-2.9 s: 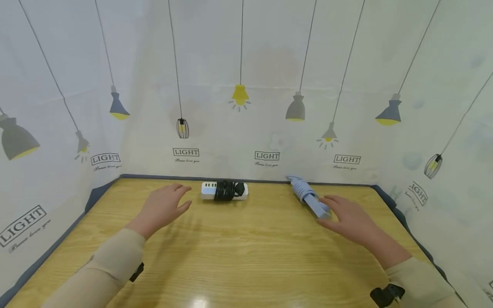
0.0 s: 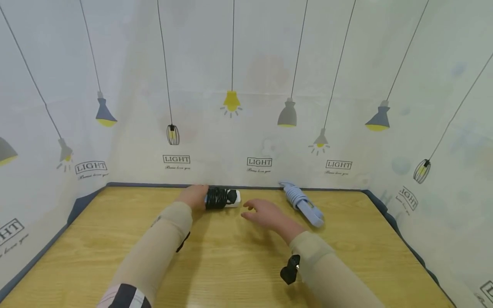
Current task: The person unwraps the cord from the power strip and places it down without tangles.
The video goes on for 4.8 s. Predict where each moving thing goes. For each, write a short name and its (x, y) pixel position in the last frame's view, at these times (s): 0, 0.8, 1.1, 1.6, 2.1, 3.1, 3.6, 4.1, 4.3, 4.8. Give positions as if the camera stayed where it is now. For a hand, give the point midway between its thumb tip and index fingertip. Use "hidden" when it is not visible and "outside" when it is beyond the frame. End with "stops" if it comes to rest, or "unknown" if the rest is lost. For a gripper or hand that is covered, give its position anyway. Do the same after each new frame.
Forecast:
white power strip with black cord: (216, 198) (217, 199) (217, 202) (218, 205) (217, 209) (218, 208) (219, 203) (221, 204) stops
left hand: (209, 197) (210, 207) (210, 204) (210, 208) (206, 213) (211, 213) (214, 208) (214, 208) (216, 209) (218, 206)
right hand: (243, 207) (244, 204) (244, 204) (244, 199) (238, 202) (237, 199) (240, 193) (241, 193) (242, 192) (243, 188)

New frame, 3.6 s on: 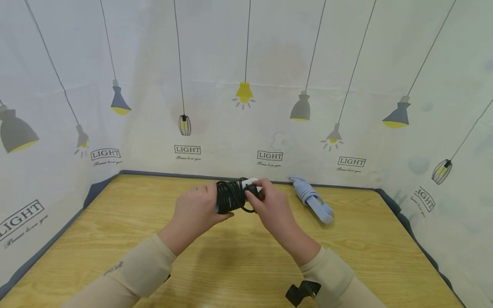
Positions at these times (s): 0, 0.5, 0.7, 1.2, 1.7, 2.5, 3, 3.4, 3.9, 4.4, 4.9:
white power strip with black cord: (230, 196) (231, 196) (232, 195) (233, 194) (232, 190) (238, 197) (238, 194) (239, 195) (239, 192) (240, 191) (241, 197)
right hand: (250, 187) (251, 186) (252, 185) (254, 182) (253, 178) (257, 182) (258, 176) (260, 176) (262, 172) (265, 170) (272, 162)

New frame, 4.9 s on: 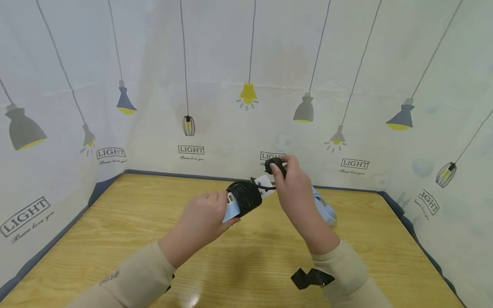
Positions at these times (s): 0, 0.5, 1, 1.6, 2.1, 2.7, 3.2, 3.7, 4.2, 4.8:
white power strip with black cord: (244, 197) (229, 182) (226, 177) (226, 174) (230, 180) (239, 190) (242, 196) (243, 197) (241, 196) (238, 195)
left hand: (231, 207) (219, 191) (216, 186) (216, 184) (219, 188) (227, 195) (229, 200) (231, 199) (233, 196) (231, 195)
right hand: (275, 162) (269, 177) (256, 197) (254, 206) (266, 190) (266, 185) (265, 191) (266, 192) (264, 193) (262, 191)

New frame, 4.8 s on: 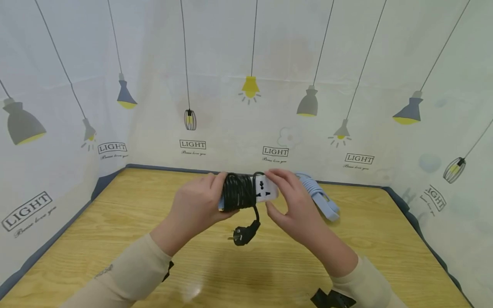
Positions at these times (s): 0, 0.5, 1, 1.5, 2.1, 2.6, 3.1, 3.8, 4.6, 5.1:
white power strip with black cord: (240, 192) (240, 195) (238, 200) (238, 210) (241, 209) (247, 203) (252, 201) (244, 193) (237, 188) (232, 196)
left hand: (233, 191) (232, 195) (227, 197) (227, 204) (233, 204) (239, 203) (248, 204) (240, 199) (230, 193) (224, 199)
right hand: (264, 187) (251, 199) (257, 199) (269, 190) (269, 192) (249, 200) (237, 208) (234, 208) (243, 212) (254, 203)

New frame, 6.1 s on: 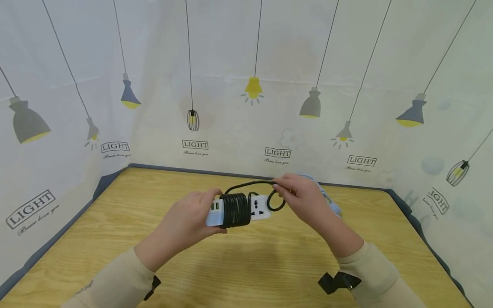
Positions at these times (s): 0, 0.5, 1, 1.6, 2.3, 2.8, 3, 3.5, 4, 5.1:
white power strip with black cord: (236, 210) (232, 207) (227, 199) (230, 192) (233, 188) (235, 189) (238, 189) (237, 193) (236, 195) (231, 206)
left hand: (225, 210) (226, 207) (220, 199) (223, 195) (225, 191) (228, 191) (230, 192) (231, 199) (231, 201) (220, 214)
right hand: (272, 184) (273, 192) (271, 202) (261, 213) (254, 210) (237, 216) (234, 215) (233, 215) (237, 217) (253, 219)

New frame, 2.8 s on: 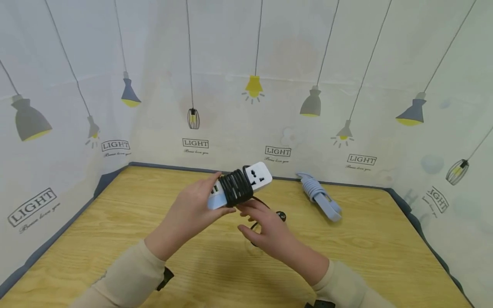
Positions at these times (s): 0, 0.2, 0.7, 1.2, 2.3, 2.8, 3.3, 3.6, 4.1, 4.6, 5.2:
white power strip with black cord: (236, 187) (238, 188) (237, 191) (236, 193) (232, 204) (233, 211) (235, 217) (237, 220) (231, 211) (223, 204) (213, 196)
left hand: (229, 190) (231, 191) (232, 198) (232, 199) (220, 212) (221, 219) (222, 223) (223, 226) (220, 219) (213, 216) (203, 208)
right hand: (238, 214) (234, 214) (234, 213) (237, 216) (254, 217) (260, 212) (268, 198) (269, 196) (268, 205) (269, 210) (273, 218)

